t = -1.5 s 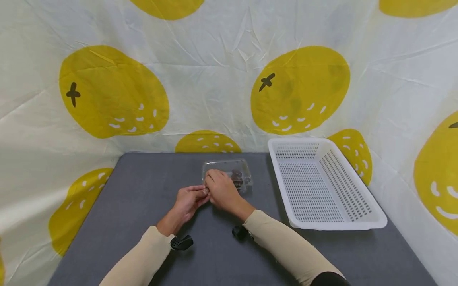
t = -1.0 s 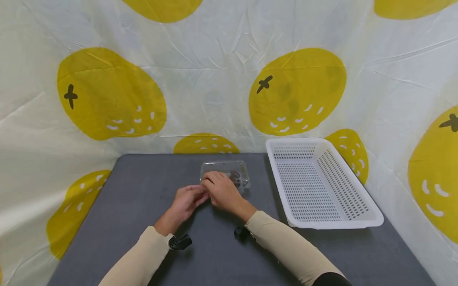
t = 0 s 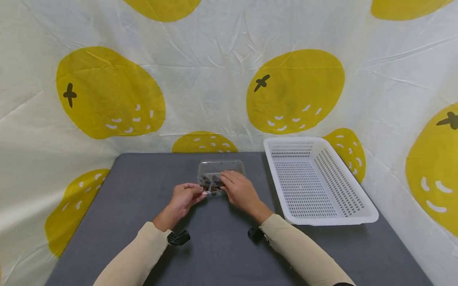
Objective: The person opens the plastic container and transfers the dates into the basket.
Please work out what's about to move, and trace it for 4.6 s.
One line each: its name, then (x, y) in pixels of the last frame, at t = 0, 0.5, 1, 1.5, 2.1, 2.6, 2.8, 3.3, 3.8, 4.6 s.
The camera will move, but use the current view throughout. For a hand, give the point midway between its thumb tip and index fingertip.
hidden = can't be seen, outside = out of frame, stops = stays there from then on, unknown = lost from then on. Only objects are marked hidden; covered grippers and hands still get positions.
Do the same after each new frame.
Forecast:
left hand: (206, 190) (205, 190) (204, 191) (203, 191) (203, 192) (201, 193) (202, 194) (201, 196) (200, 198) (201, 201)
right hand: (225, 183) (232, 182) (232, 181) (238, 179) (237, 167) (243, 160) (244, 158) (244, 156) (244, 155) (242, 163)

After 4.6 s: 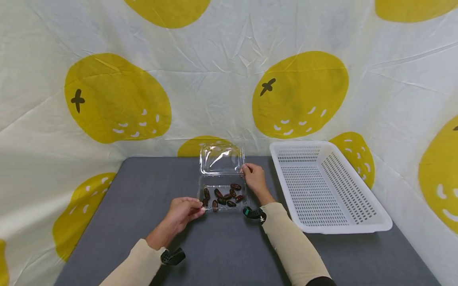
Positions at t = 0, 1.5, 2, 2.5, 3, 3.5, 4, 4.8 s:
right hand: (247, 167) (249, 168) (242, 171) (235, 176) (228, 182) (221, 190) (220, 194) (219, 197)

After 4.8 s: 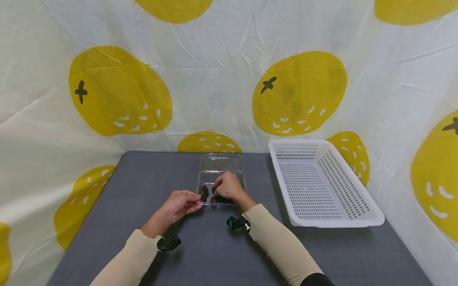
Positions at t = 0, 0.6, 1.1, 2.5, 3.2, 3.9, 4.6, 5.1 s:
dark brown date: (215, 191) (215, 187) (216, 183) (235, 171) (247, 166) (262, 165) (272, 163) (278, 162)
right hand: (218, 191) (218, 188) (218, 184) (237, 170) (250, 165) (265, 163) (275, 161) (281, 159)

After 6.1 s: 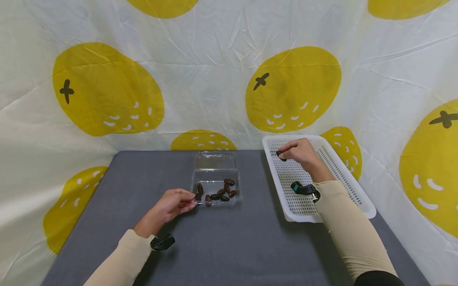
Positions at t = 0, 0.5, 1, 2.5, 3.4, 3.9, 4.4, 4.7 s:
dark brown date: (281, 156) (284, 157) (285, 158) (285, 164) (283, 167) (282, 168) (278, 169) (278, 169)
right hand: (284, 153) (287, 155) (289, 156) (288, 161) (287, 165) (286, 165) (286, 164) (286, 158)

